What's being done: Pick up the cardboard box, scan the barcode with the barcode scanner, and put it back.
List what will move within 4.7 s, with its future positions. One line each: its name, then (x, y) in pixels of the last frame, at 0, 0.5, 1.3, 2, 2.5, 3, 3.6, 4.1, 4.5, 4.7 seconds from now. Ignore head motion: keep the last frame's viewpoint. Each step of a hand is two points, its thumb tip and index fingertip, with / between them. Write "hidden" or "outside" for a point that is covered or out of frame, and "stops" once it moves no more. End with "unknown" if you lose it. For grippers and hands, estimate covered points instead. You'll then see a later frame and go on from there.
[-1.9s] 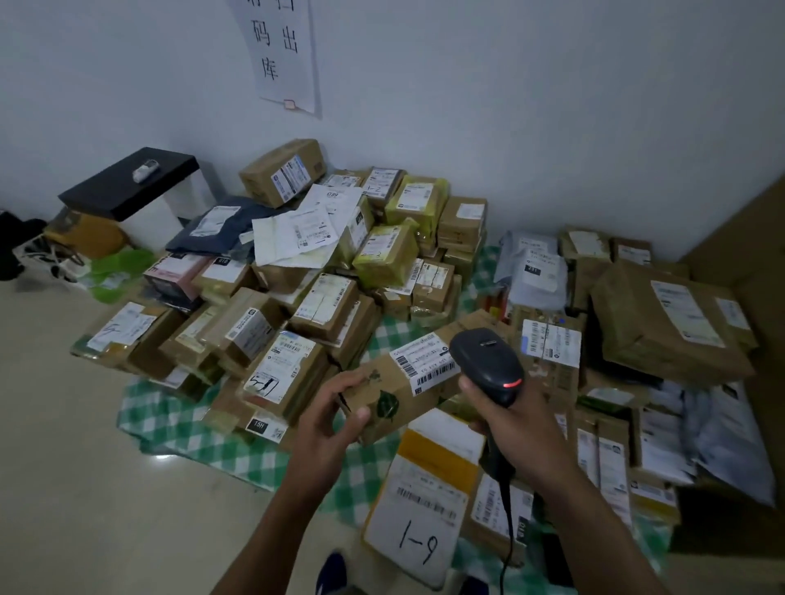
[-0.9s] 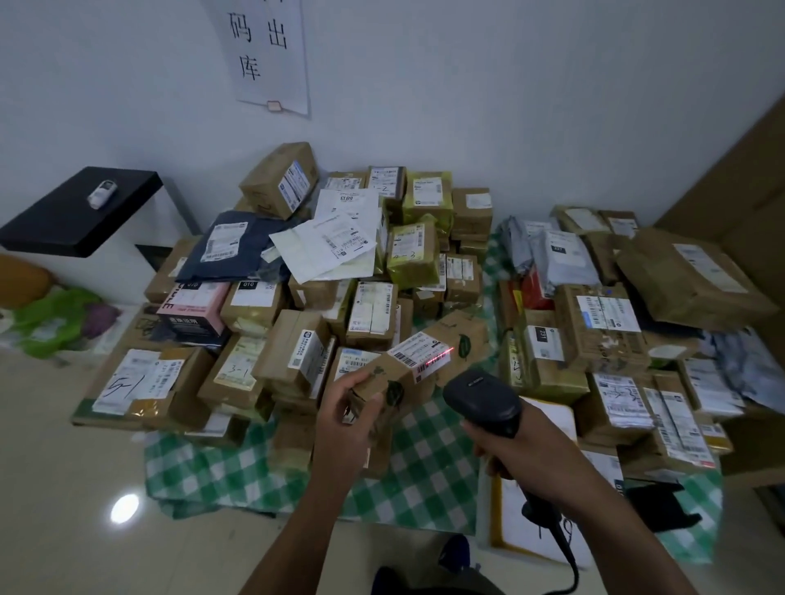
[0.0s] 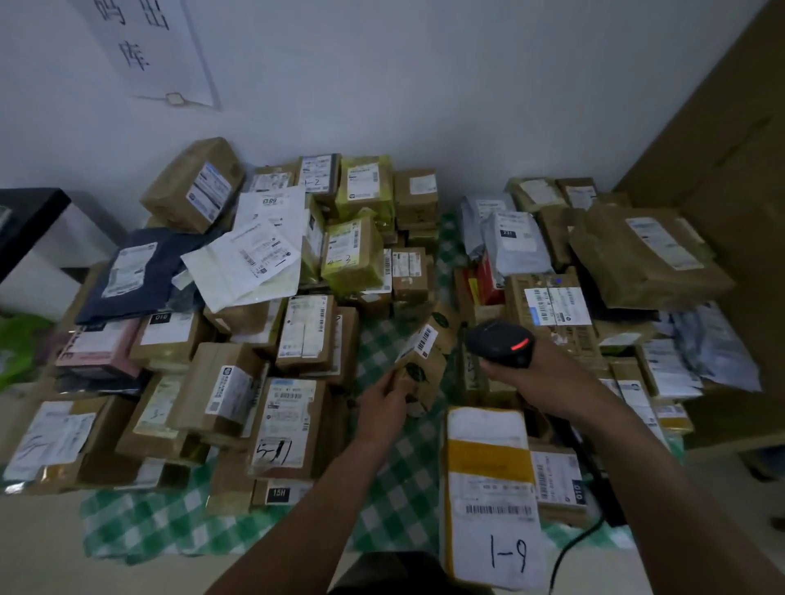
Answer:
black barcode scanner: (499, 345) (468, 342) (471, 327) (472, 288) (487, 292) (476, 297) (457, 299) (467, 301) (482, 319) (479, 320)
long cardboard box with green logos: (426, 356) (433, 360) (443, 357) stops
small cardboard box with split label: (410, 271) (410, 271) (410, 271) (421, 262) (438, 268) (427, 277) (410, 281) (413, 288) (444, 345) (447, 357)
left hand: (408, 377)/(410, 366) (417, 387)/(429, 391) (440, 370)/(441, 366) (436, 282)/(399, 256) (433, 284)/(423, 265) (407, 297)/(397, 272) (393, 298)/(381, 272) (397, 307)/(384, 282) (439, 362)/(432, 341) (447, 374)/(436, 355)
right hand: (477, 360)/(481, 339) (453, 358)/(458, 344) (454, 340)/(459, 341) (456, 300)/(461, 297) (467, 304)/(472, 301) (457, 316)/(463, 297) (441, 318)/(445, 296) (449, 321)/(452, 297) (466, 338)/(471, 323) (464, 340)/(467, 327)

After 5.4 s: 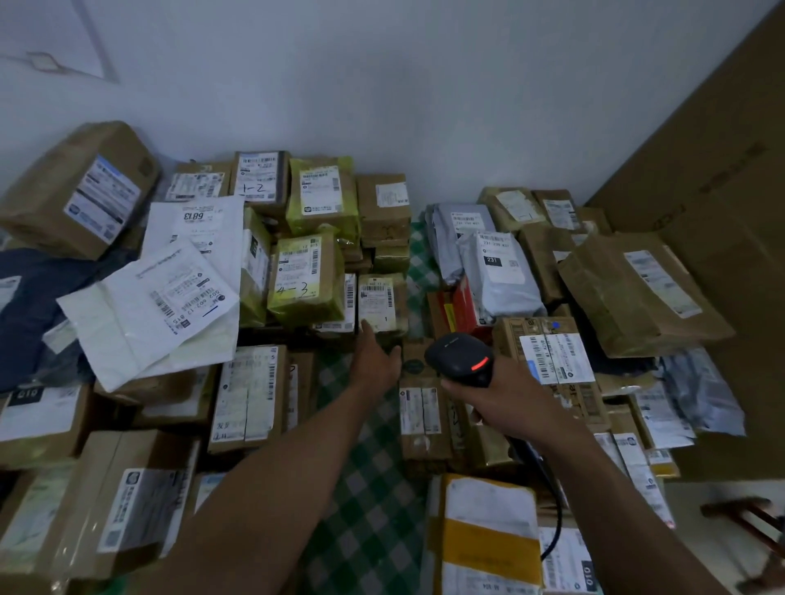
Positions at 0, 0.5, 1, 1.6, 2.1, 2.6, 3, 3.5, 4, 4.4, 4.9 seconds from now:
black barcode scanner: (460, 359) (471, 356) (475, 351) (491, 346) (496, 361) (488, 370) (481, 365) (475, 360) (475, 364) (484, 360) (482, 358)
yellow-taped cardboard box: (381, 305) (398, 293) (412, 285) (403, 277) (396, 316) (387, 342) (415, 325) (418, 303) (414, 310) (418, 308) (406, 322)
left hand: (397, 348)/(364, 319) (404, 316)/(375, 315) (415, 311)/(393, 291) (401, 316)/(376, 275) (406, 339)/(375, 307) (395, 372)/(361, 342) (415, 350)/(390, 310) (393, 311)/(392, 280) (394, 316)/(393, 281) (397, 316)/(397, 289) (397, 338)/(389, 329)
right hand: (441, 379)/(445, 366) (451, 372)/(455, 356) (455, 368)/(460, 355) (472, 369)/(477, 357) (473, 388)/(479, 361) (467, 391)/(474, 370) (461, 389)/(466, 368) (458, 385)/(466, 357) (458, 390)/(462, 354) (463, 383)/(471, 353) (461, 380)/(469, 360)

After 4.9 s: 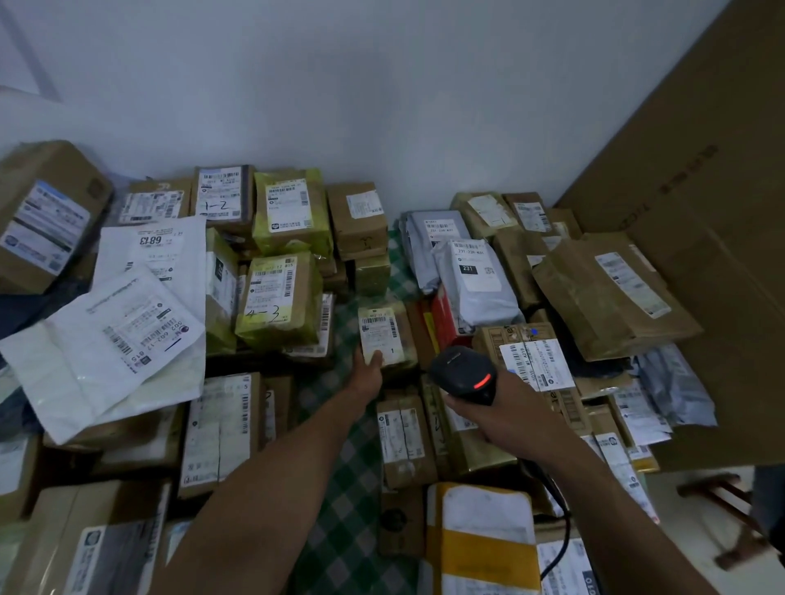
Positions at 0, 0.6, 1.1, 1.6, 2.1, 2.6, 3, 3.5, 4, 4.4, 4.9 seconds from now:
black barcode scanner: (464, 374) (443, 392) (451, 386) (446, 308) (444, 268) (456, 266) (486, 253) (497, 256) (503, 266) (510, 250) (488, 234)
brown cardboard box with small label: (357, 217) (357, 217) (357, 217) (357, 217) (368, 203) (386, 206) (391, 194) (399, 211) (391, 222) (388, 206) (441, 185)
left hand: (377, 353)/(368, 344) (408, 428)/(407, 428) (410, 404)/(414, 412) (386, 259)/(375, 241) (380, 221)/(377, 220) (399, 233)/(357, 205) (391, 231)/(358, 192) (396, 253)/(358, 203) (382, 266)/(351, 219) (388, 240)/(347, 204) (440, 203)/(416, 194)
right hand: (444, 398)/(451, 377) (426, 414)/(430, 399) (432, 408)/(436, 385) (429, 322)/(435, 320) (429, 279)/(430, 284) (439, 277)/(441, 288) (466, 264)/(463, 269) (475, 275)/(469, 276) (485, 284)/(476, 291) (487, 260)/(482, 264) (470, 240)/(467, 246)

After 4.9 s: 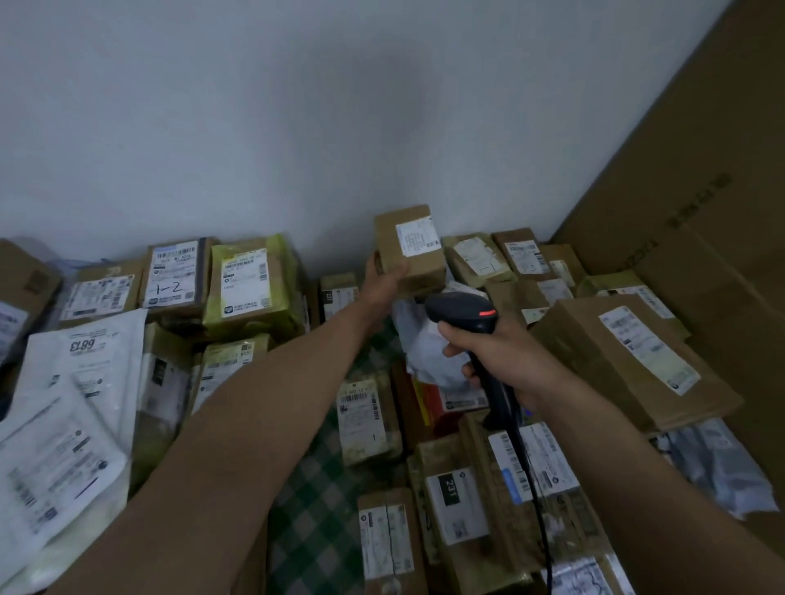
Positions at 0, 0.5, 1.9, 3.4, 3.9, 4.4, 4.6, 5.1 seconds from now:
black barcode scanner: (462, 314) (464, 315) (461, 323) (448, 333) (431, 402) (417, 437) (421, 437) (433, 388)
brown cardboard box with small label: (410, 249) (419, 251) (414, 253) (431, 248) stops
small taped box with black-marked label: (339, 298) (339, 298) (339, 298) (358, 313) (355, 337) (341, 360) (346, 360) (347, 330)
left hand: (413, 265)/(389, 254) (425, 272)/(408, 250) (415, 284)/(405, 259) (368, 345)/(350, 322) (350, 372)/(337, 322) (338, 388)/(335, 346) (338, 389)/(338, 349) (348, 354)/(340, 325)
right hand: (440, 324)/(440, 327) (443, 324)/(443, 325) (440, 330)/(440, 328) (426, 348)/(426, 345) (408, 439)/(408, 408) (393, 481)/(402, 417) (397, 484)/(403, 422) (412, 419)/(413, 397)

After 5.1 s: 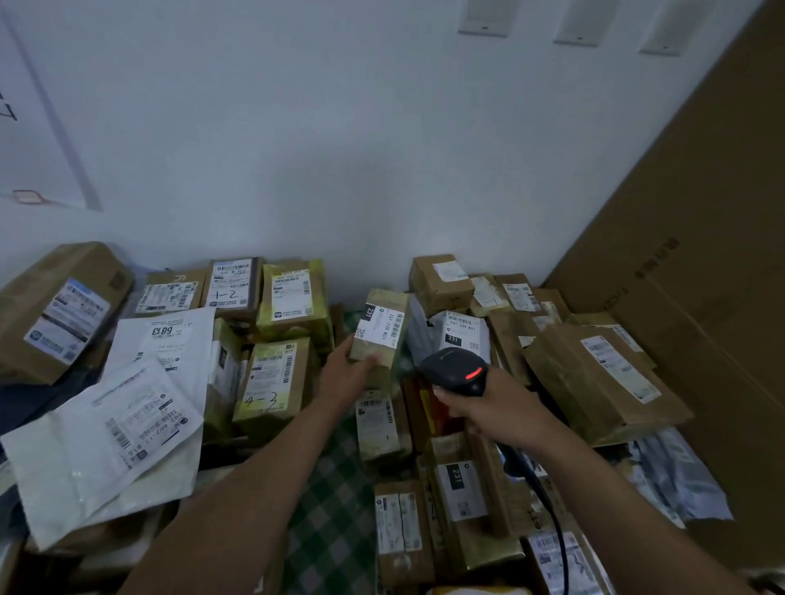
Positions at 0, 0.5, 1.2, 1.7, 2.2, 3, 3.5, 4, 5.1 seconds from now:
black barcode scanner: (454, 372) (452, 364) (478, 403) outside outside outside outside outside outside
cardboard box marked 5-11: (180, 551) (180, 551) (180, 551) (180, 551) (180, 551) (263, 578) outside (273, 448) (279, 441)
left hand: (379, 354)/(372, 332) (394, 341)/(374, 337) (427, 438)/(418, 427) outside/(458, 594) outside outside outside outside/(170, 537) (272, 545)/(220, 463)
right hand: (437, 394)/(438, 379) (434, 377)/(438, 368) (454, 424)/(458, 409) outside outside outside outside outside/(320, 592) outside/(321, 592)

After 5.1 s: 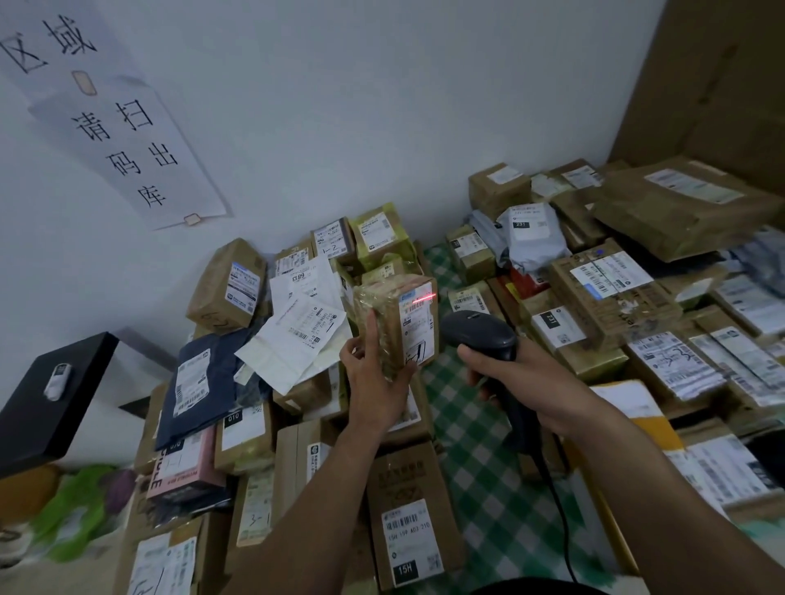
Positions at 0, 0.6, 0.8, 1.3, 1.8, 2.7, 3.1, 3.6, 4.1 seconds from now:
black barcode scanner: (480, 336) (549, 353) (558, 355) (538, 359) (471, 382) (484, 379) (497, 369) (488, 377) (493, 377)
cardboard box marked 5-11: (401, 323) (489, 373) (498, 345) (516, 337) stops
flat cardboard box with large white label: (374, 386) (374, 386) (374, 386) (374, 386) (375, 381) (421, 373) (415, 341) stops
left hand: (418, 363)/(368, 309) (501, 404)/(464, 366) (505, 372)/(488, 346) (498, 359)/(492, 346) (392, 399)/(354, 383) (433, 406)/(394, 366) (414, 381)/(386, 339) (415, 370)/(390, 321) (414, 371)/(387, 324)
right hand: (457, 348)/(455, 343) (524, 357)/(522, 360) (535, 360)/(534, 364) (515, 364)/(515, 362) (453, 392)/(452, 389) (465, 390)/(466, 383) (476, 385)/(481, 370) (471, 399)/(473, 377) (473, 397)/(476, 371)

